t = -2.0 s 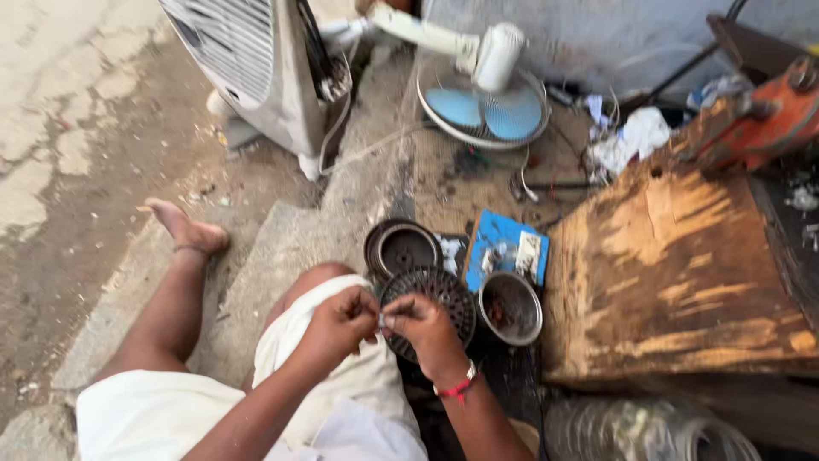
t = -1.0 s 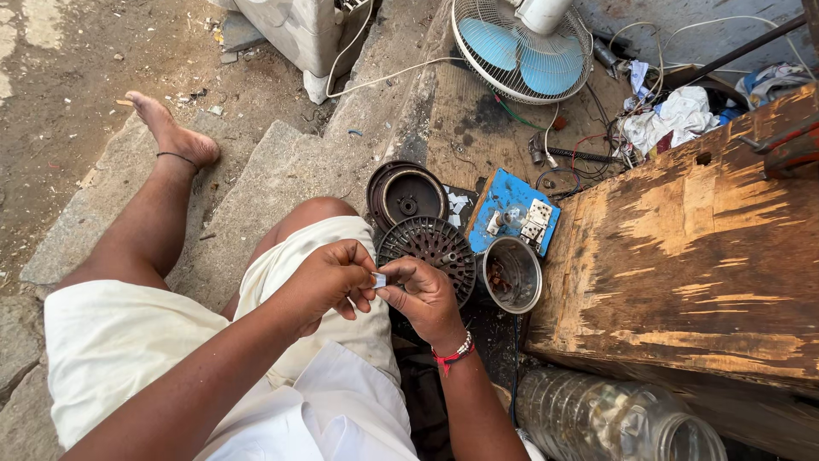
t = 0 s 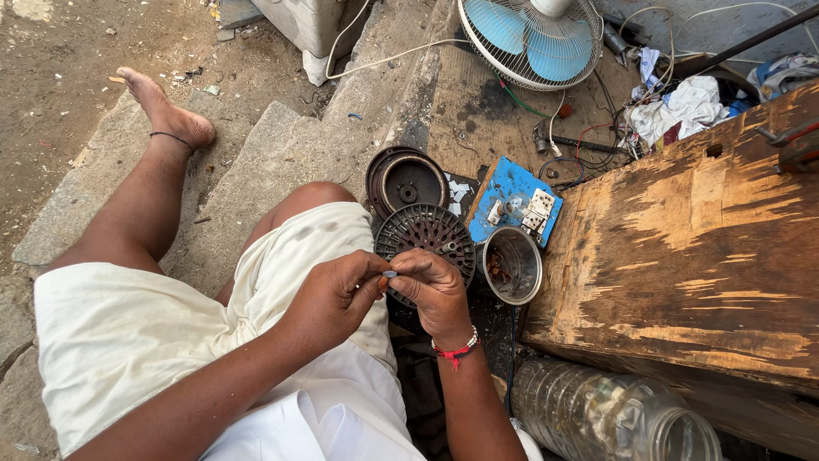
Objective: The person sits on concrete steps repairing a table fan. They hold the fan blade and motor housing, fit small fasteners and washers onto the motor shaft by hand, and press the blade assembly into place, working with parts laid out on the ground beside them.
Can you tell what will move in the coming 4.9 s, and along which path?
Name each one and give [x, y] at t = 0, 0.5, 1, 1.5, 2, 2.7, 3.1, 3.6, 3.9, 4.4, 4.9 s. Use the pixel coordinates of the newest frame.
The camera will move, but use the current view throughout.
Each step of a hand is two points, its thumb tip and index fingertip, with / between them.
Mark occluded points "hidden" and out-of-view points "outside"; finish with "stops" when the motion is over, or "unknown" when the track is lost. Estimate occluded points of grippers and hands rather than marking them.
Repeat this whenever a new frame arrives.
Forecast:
small white insulation paper piece: [389, 274] [409, 291] [456, 279] [451, 278] [451, 282] [449, 278] [456, 274] [463, 268] [466, 280] [450, 279] [428, 223]
left hand: [384, 283]/[388, 272] [404, 301]/[409, 286] [429, 267]/[442, 239] [431, 265]/[441, 252] [435, 263]/[446, 248] [434, 259]/[442, 241] [434, 259]/[441, 243] [447, 261]/[442, 242] [446, 266]/[451, 250] [438, 251]/[460, 237] [399, 251]/[403, 223]
right hand: [396, 282]/[398, 270] [414, 300]/[417, 292] [458, 284]/[460, 279] [451, 283]/[456, 275] [453, 287]/[455, 281] [455, 282]/[455, 276] [462, 277]/[462, 272] [466, 274]/[468, 269] [470, 286]/[471, 279] [452, 286]/[455, 280] [431, 227]/[435, 220]

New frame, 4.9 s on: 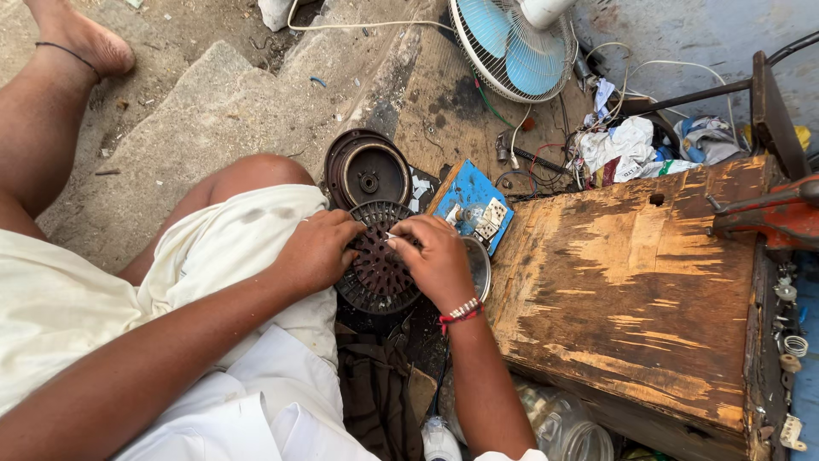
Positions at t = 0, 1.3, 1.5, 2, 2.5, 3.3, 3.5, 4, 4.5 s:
left hand: [352, 258]/[361, 228] [361, 245]/[358, 231] [360, 240]/[358, 230] [351, 241]/[358, 232] [350, 240]/[357, 231] [354, 249]/[365, 245] [353, 250]/[363, 247] [353, 249]/[368, 239] [353, 250]/[370, 235]
right hand: [393, 242]/[399, 234] [377, 239]/[382, 233] [377, 240]/[384, 235] [376, 241]/[385, 234] [378, 239]/[385, 234] [383, 236]/[382, 235] [383, 236]/[382, 235] [380, 240]/[382, 232] [383, 242]/[380, 227]

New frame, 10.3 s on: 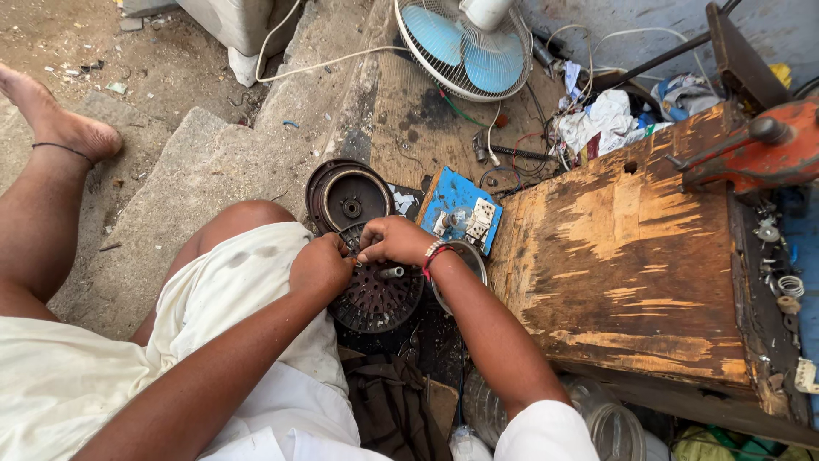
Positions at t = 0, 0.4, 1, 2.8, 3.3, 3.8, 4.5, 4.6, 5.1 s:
left hand: [355, 258]/[344, 254] [330, 258]/[326, 251] [308, 236]/[318, 238] unknown
right hand: [356, 256]/[361, 246] [404, 180]/[403, 180] [388, 182]/[400, 177] unknown

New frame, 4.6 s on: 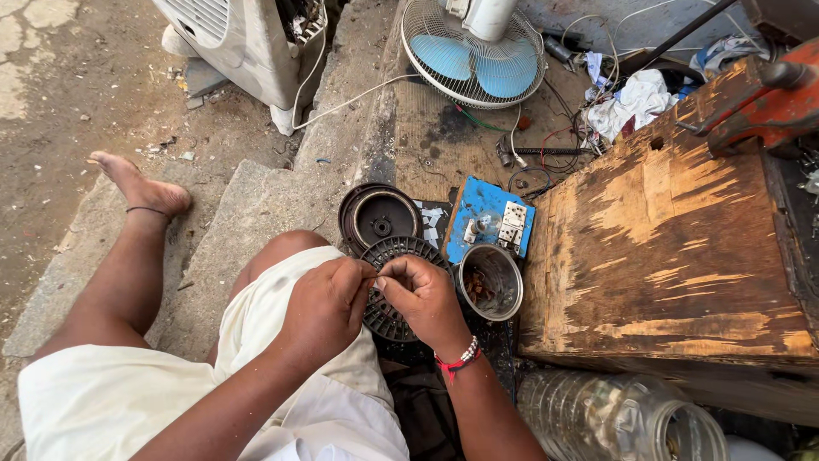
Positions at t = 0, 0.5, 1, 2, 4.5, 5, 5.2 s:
small white insulation paper piece: [376, 283] [374, 276] [373, 296] [368, 304] [352, 300] [371, 295] [371, 298]
left hand: [370, 283]/[368, 275] [365, 281]/[368, 281] [362, 300]/[360, 296] [361, 304]/[361, 305] unknown
right hand: [383, 282]/[383, 281] [388, 277]/[383, 275] [382, 298]/[382, 292] [375, 304]/[378, 299] [355, 291]/[347, 280] [386, 302]/[382, 283] [386, 309]/[382, 291]

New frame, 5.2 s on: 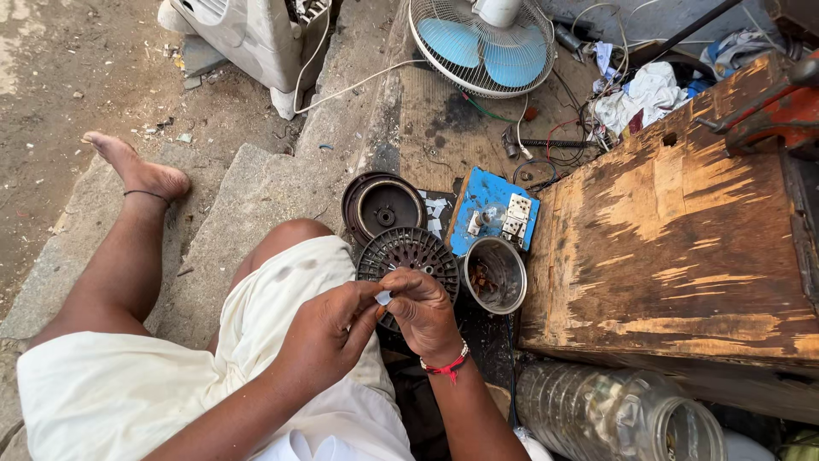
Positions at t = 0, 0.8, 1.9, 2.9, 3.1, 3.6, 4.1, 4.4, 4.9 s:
small white insulation paper piece: [383, 297] [388, 338] hidden hidden hidden hidden hidden hidden hidden
left hand: [379, 314]/[378, 292] [380, 346]/[380, 335] [380, 289]/[381, 267] [391, 286]/[382, 273] [392, 285]/[383, 274] [393, 285]/[383, 273] [393, 283]/[385, 276] [393, 282]/[388, 277] [390, 279]/[382, 267]
right hand: [396, 307]/[393, 289] [393, 349]/[390, 332] [397, 273]/[399, 273] [400, 274]/[399, 266] [403, 272]/[403, 266] [404, 272]/[403, 267] [402, 275]/[400, 265] [406, 273]/[401, 264] [396, 272]/[395, 262]

